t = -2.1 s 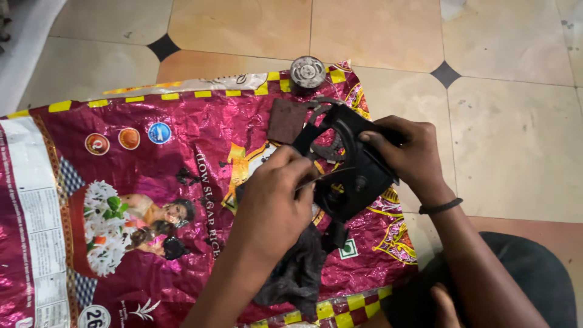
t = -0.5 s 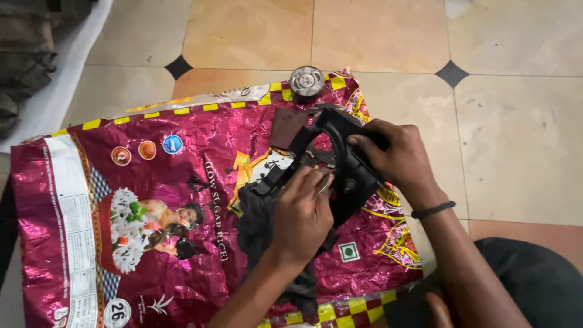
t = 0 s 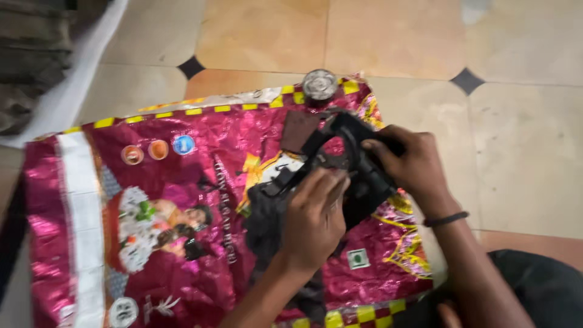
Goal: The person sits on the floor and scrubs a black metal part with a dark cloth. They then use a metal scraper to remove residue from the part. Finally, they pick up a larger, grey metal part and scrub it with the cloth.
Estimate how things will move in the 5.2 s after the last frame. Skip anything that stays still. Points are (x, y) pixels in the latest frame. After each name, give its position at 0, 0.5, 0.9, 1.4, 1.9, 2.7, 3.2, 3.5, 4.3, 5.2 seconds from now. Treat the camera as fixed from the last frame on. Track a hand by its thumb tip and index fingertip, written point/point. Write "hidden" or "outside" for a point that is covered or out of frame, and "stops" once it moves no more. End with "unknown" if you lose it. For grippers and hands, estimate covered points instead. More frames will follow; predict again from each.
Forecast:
black metal bracket part: (344, 175) (344, 175) (337, 175) (340, 173) (336, 170) (333, 170) (337, 173) (341, 176) stops
flat metal scraper blade: (335, 190) (326, 178) (317, 167) (322, 174) (336, 179) (348, 190) (320, 174) (320, 176) (321, 172) (326, 178)
left hand: (339, 199)/(344, 183) (338, 180)/(340, 179) (341, 176)/(342, 177) (341, 179)/(344, 179) (347, 180)/(347, 179) (352, 187)/(352, 180) (340, 177)/(342, 176) (340, 185)/(344, 185) (341, 182)/(344, 185) (342, 181)/(344, 181)
right hand: (367, 144)/(375, 141) (366, 143)/(374, 141) (361, 144)/(371, 143) (362, 143)/(372, 143) (362, 145)/(369, 143) (361, 145)/(370, 144) (366, 145)/(374, 146) (368, 145)/(375, 143) (375, 146)/(383, 149) (379, 146)/(385, 148)

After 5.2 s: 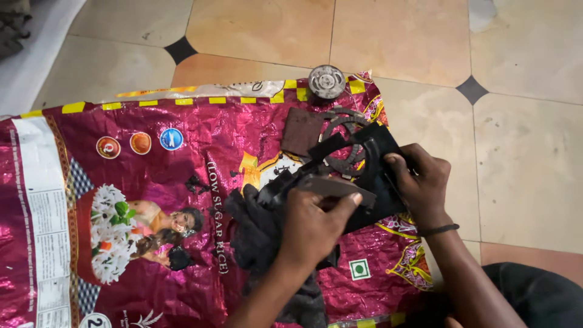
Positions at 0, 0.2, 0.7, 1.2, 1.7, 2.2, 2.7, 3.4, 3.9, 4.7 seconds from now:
flat metal scraper blade: (337, 190) (348, 200) (357, 205) (342, 187) (341, 207) (341, 206) (338, 208) (343, 197) (328, 181) (321, 191)
left hand: (356, 195)/(357, 194) (363, 204)/(365, 199) (362, 206)/(365, 200) (356, 194)/(354, 193) (355, 202)/(349, 211) (355, 200)/(348, 209) (356, 197)/(349, 204) (358, 192)/(355, 193) (350, 184)/(350, 190) (347, 188)/(350, 192)

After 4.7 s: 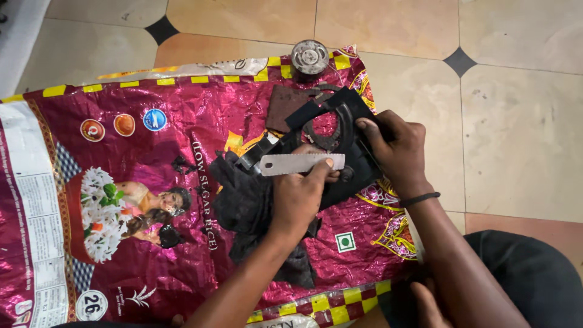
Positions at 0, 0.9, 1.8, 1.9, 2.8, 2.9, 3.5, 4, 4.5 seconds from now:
flat metal scraper blade: (302, 164) (308, 167) (318, 185) (314, 183) (326, 179) (322, 179) (315, 182) (313, 174) (317, 174)
left hand: (328, 159)/(331, 164) (333, 164)/(333, 168) (337, 169)/(335, 176) (334, 167)/(332, 177) (339, 166)/(338, 170) (338, 165)/(335, 171) (337, 164)/(334, 171) (330, 163)/(325, 170) (332, 163)/(328, 168)

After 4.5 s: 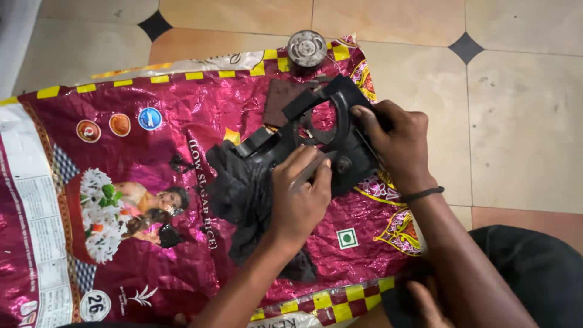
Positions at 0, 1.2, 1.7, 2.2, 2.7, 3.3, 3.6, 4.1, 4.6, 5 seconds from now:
flat metal scraper blade: (311, 169) (296, 168) (308, 168) (308, 173) (300, 166) (297, 163) (299, 163) (296, 156) stops

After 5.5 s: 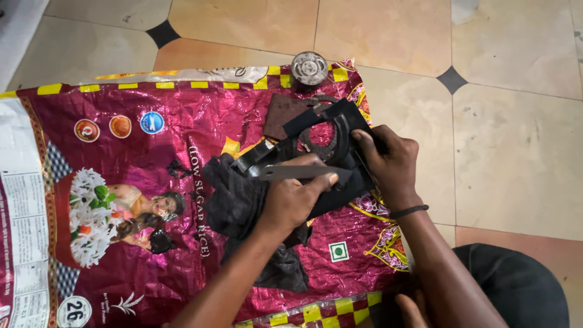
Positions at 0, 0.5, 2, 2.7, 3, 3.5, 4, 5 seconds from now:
flat metal scraper blade: (304, 172) (301, 171) (304, 176) (304, 171) (306, 166) (324, 286) stops
dark cloth rag: (241, 213) (241, 213) (241, 213) (241, 213) (241, 213) (281, 242) (299, 247) (308, 212)
left hand: (333, 173)/(330, 180) (331, 172)/(327, 180) (331, 174)/(327, 180) (323, 164)/(316, 170) (324, 188)/(313, 184) (271, 213)/(263, 179) (288, 228)/(281, 206) (334, 182)/(317, 164)

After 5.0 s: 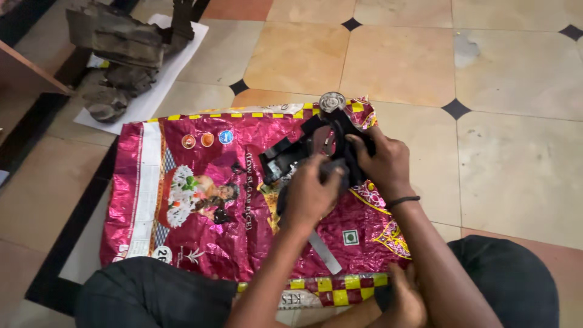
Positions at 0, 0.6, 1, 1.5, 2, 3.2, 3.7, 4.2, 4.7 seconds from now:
dark cloth rag: (312, 184) (318, 188) (304, 197) (302, 200) (284, 196) (292, 209) (262, 209) (280, 204) (265, 224)
left hand: (335, 170)/(324, 159) (324, 167)/(316, 164) (347, 172)/(332, 163) (329, 169)/(322, 165) (293, 158)/(288, 149) (279, 202)/(277, 194) (248, 182)/(252, 178) (277, 176)/(274, 160) (271, 195)/(258, 171)
right hand: (349, 136)/(366, 140) (356, 140)/(370, 142) (356, 138)/(372, 144) (358, 142)/(373, 144) (355, 136)/(367, 137) (324, 123)/(342, 117) (331, 116)/(350, 112) (326, 130)/(344, 122) (337, 122)/(358, 117)

